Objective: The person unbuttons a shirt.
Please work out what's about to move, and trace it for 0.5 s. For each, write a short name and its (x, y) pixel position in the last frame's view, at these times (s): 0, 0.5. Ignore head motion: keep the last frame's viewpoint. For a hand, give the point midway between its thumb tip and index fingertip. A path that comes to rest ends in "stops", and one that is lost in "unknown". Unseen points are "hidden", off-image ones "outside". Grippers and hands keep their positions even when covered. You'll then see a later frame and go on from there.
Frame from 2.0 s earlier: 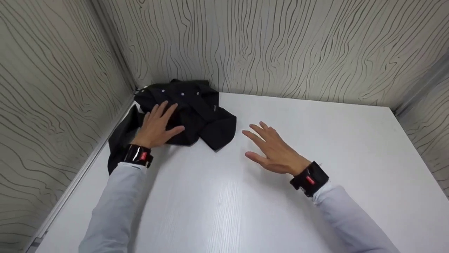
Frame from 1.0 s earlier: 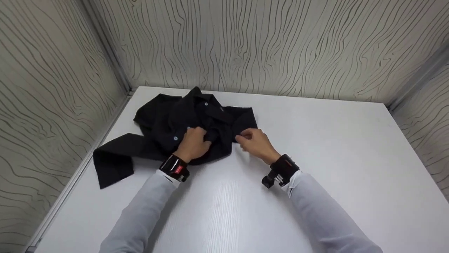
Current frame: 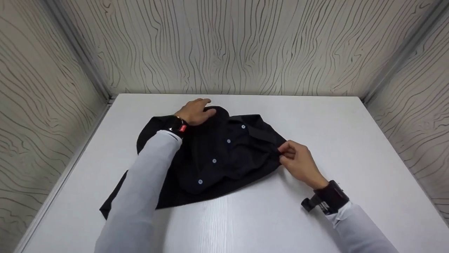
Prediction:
black button-up shirt: (217, 156) (238, 171)
left hand: (221, 112) (240, 135)
right hand: (285, 161) (318, 154)

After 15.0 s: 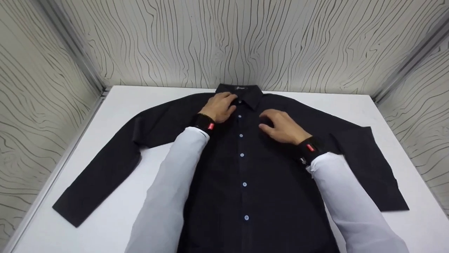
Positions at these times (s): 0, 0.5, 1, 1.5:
left hand: (241, 107) (240, 107) (243, 106) (256, 93)
right hand: (266, 127) (255, 128) (250, 124) (255, 100)

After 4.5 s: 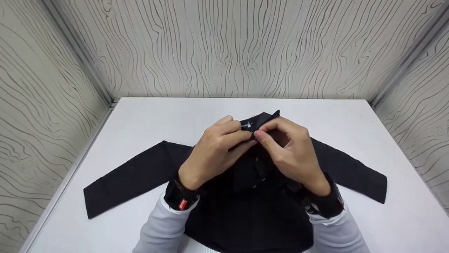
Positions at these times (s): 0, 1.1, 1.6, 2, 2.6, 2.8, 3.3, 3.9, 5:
left hand: (259, 147) (240, 126) (253, 147) (251, 143) (254, 146) (254, 143) (259, 147) (262, 157) (245, 126)
right hand: (262, 142) (284, 128) (288, 126) (268, 141) (264, 143) (265, 141) (262, 142) (263, 148) (295, 124)

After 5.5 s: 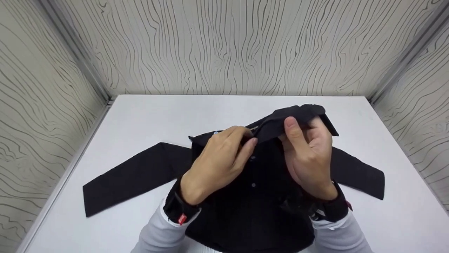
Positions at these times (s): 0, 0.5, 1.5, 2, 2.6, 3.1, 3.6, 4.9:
left hand: (259, 146) (248, 143) (255, 144) (255, 142) (254, 150) (251, 145) (232, 132) (237, 140)
right hand: (290, 123) (296, 119) (262, 138) (263, 138) (258, 142) (267, 133) (285, 121) (295, 117)

